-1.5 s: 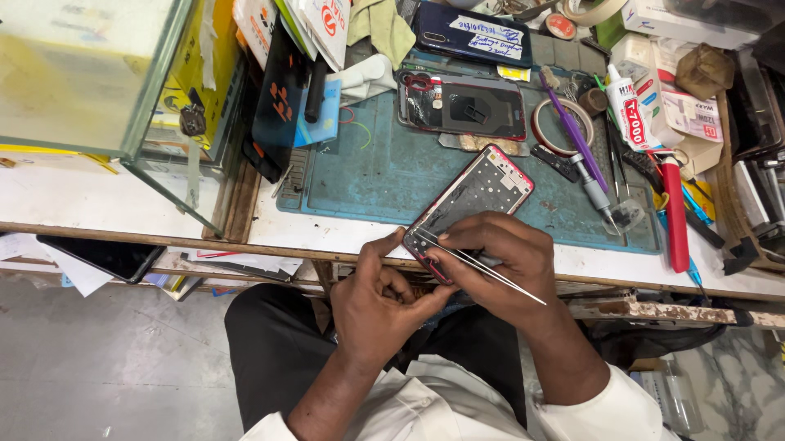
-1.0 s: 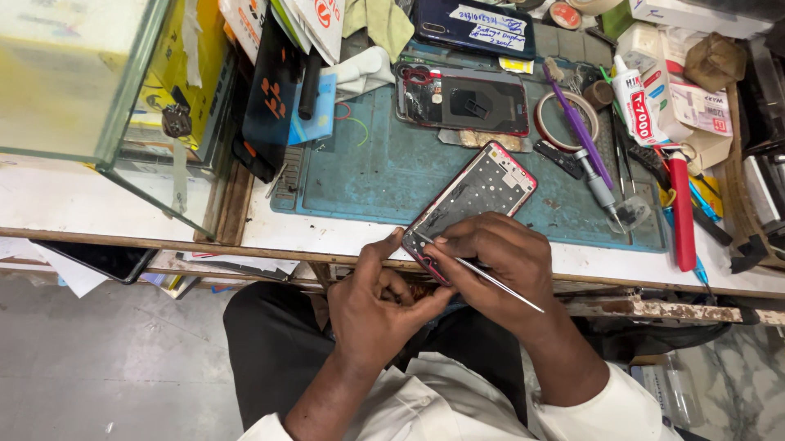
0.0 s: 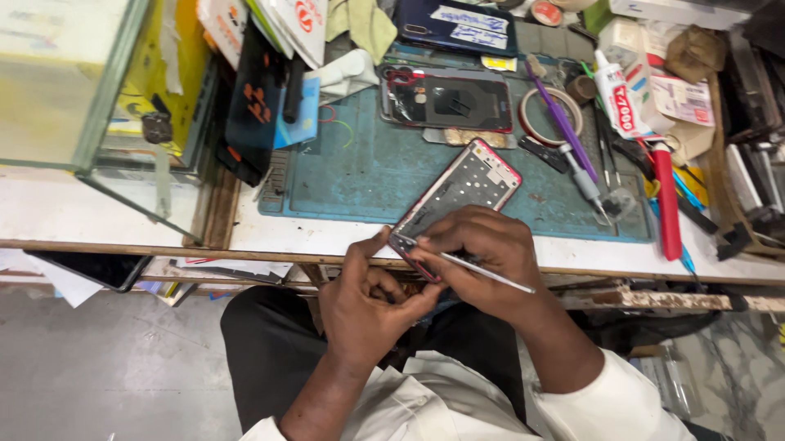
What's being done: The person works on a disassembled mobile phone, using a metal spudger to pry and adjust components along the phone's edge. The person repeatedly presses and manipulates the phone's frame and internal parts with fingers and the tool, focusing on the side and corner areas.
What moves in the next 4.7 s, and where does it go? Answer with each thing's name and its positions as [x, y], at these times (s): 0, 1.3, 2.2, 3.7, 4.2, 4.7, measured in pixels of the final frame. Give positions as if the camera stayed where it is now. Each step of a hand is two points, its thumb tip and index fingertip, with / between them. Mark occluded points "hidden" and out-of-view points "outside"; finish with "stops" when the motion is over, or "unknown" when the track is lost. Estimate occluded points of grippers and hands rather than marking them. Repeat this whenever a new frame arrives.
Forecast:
red-edged phone frame: [455, 208] [444, 238] [451, 235] [440, 232] [435, 233] [429, 230]
metal tweezers: [470, 265] [590, 241] [572, 207] stops
left hand: [434, 287]/[384, 232] [422, 323]/[358, 253] [442, 307]/[372, 237] [435, 300]/[371, 231] [430, 301]/[364, 231] [424, 294]/[364, 234]
right hand: [422, 261]/[431, 248] [546, 225]/[547, 215] [424, 221]/[418, 210] [409, 229]/[405, 217] [401, 231]/[400, 221] [394, 232]/[391, 217]

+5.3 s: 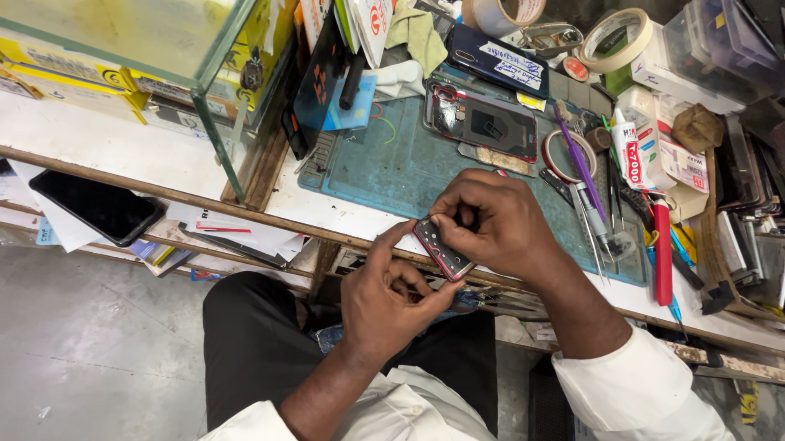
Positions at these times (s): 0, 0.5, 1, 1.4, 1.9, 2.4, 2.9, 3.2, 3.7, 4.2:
red-edged phone frame: [470, 225] [473, 225] [473, 224] [474, 222] [473, 221] [473, 223] [472, 222] [475, 220] [438, 222] [438, 222]
left hand: [455, 284]/[410, 219] [456, 282]/[411, 219] [453, 282]/[408, 219] [453, 285]/[410, 220] [454, 285]/[410, 219] [452, 286]/[409, 221] [445, 289]/[404, 226] [469, 274]/[414, 184] [389, 367]/[427, 332] [356, 388]/[391, 373]
right hand: [440, 224]/[441, 212] [435, 224]/[438, 214] [428, 226]/[431, 216] [429, 230]/[431, 218] [428, 231]/[430, 221] [431, 228]/[435, 219] [429, 228]/[433, 219] [439, 218]/[448, 213] [411, 213]/[418, 207] [409, 219]/[412, 209]

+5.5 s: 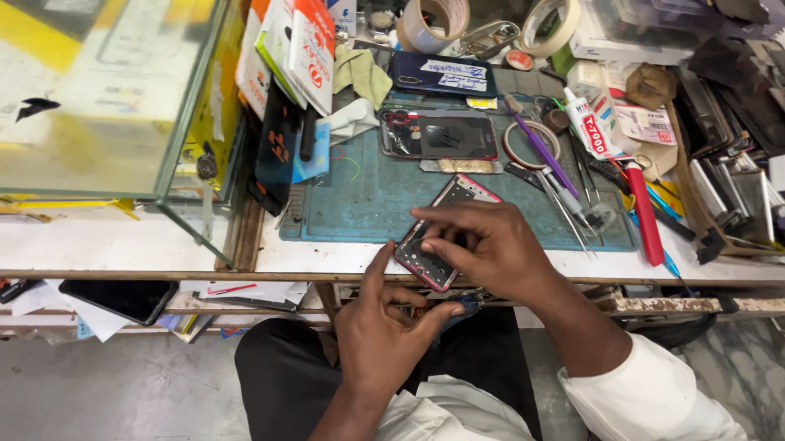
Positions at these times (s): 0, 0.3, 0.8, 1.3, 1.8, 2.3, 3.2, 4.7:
red-edged phone frame: [449, 232] [441, 227] [433, 226] [429, 229] [424, 226] [422, 224] [421, 228] [416, 230]
left hand: [458, 307]/[389, 241] [442, 293]/[387, 239] [435, 293]/[380, 239] [435, 295]/[375, 237] [430, 294]/[372, 229] [424, 289]/[369, 229] stops
right hand: [436, 247]/[421, 217] [415, 250]/[411, 237] [400, 245]/[404, 234] [413, 229]/[419, 219] [400, 235]/[401, 227] [390, 237]/[396, 228] [419, 199]/[429, 195] [403, 224]/[406, 220]

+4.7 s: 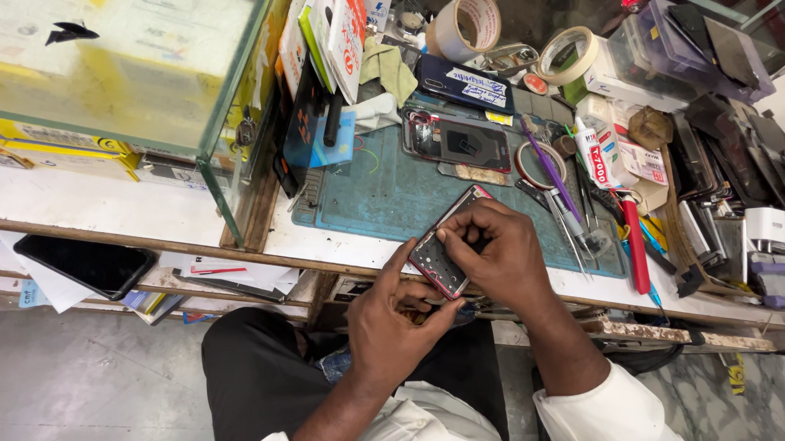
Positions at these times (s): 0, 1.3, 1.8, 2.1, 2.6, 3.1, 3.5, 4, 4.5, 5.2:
red-edged phone frame: [460, 241] [462, 243] [463, 256] [463, 256] [463, 256] [474, 268] [494, 287] [475, 289] [478, 275] [459, 237]
left hand: [457, 303]/[410, 235] [457, 315]/[402, 236] outside outside [427, 332]/[392, 286] [432, 313]/[428, 296] [426, 280]/[466, 275] [440, 276]/[468, 269] [465, 305]/[458, 278] [427, 284]/[395, 222]
right hand: [445, 234]/[447, 230] [496, 189]/[499, 186] [501, 209]/[512, 211] [505, 213]/[510, 216] [532, 286]/[527, 284] [498, 327]/[494, 322] [527, 379]/[530, 372] [553, 357]/[554, 351] [568, 303]/[565, 294] [510, 242]/[512, 240]

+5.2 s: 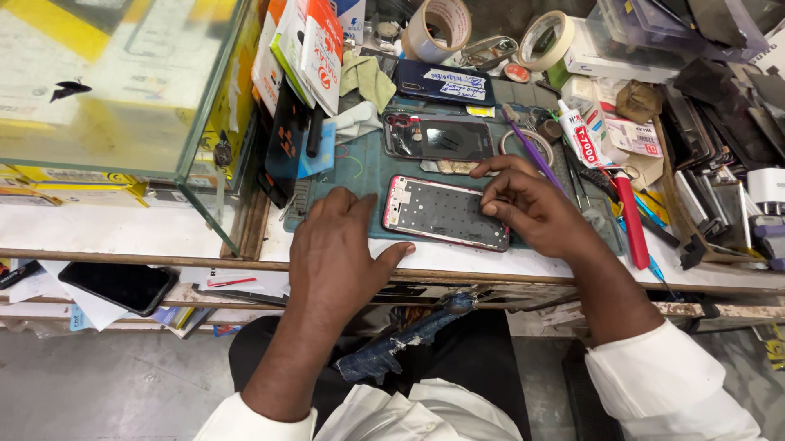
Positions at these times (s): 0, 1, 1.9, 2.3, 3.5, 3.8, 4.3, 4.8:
red-edged phone frame: [446, 213] [447, 218] [429, 196] [425, 196] [424, 204] stops
left hand: [407, 252]/[373, 199] [418, 244]/[380, 207] [400, 218]/[359, 207] [389, 235]/[370, 210] [378, 219]/[350, 194] [382, 218]/[355, 200] stops
right hand: [487, 209]/[489, 207] [427, 217]/[417, 207] [390, 194]/[391, 189] [384, 194]/[385, 190] [383, 173]/[389, 170] [383, 178]/[386, 174] stops

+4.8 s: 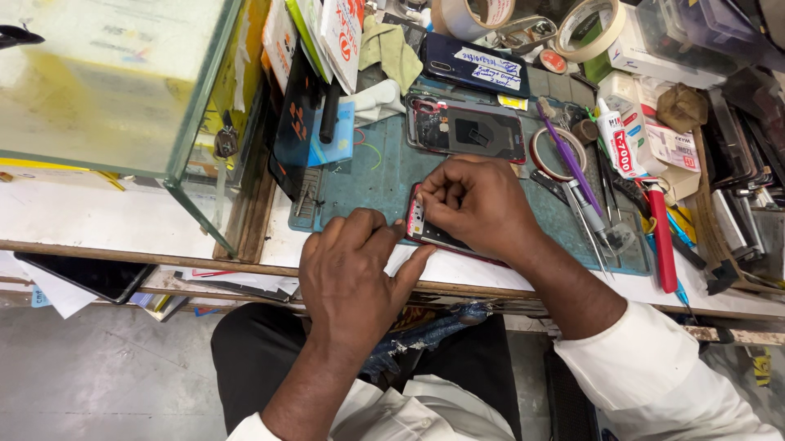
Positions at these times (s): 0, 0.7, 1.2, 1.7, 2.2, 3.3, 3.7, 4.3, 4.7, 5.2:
red-edged phone frame: [467, 227] [467, 233] [465, 229] [471, 237] [470, 240] [483, 239] [486, 239] [489, 242] stops
left hand: [432, 255]/[399, 229] [430, 260]/[396, 236] [426, 258]/[397, 235] [430, 263]/[401, 239] [427, 267]/[398, 244] [441, 263]/[410, 236] [446, 261]/[414, 237] [446, 263]/[415, 239] [452, 265]/[420, 235] [448, 263]/[424, 236]
right hand: [422, 202]/[431, 193] [422, 209]/[427, 200] [420, 231]/[423, 219] [424, 206]/[432, 198] [423, 231]/[426, 219] [435, 240]/[429, 236] [442, 244]/[436, 237] [447, 248]/[438, 240] [469, 251]/[461, 243] [475, 256]/[467, 245]

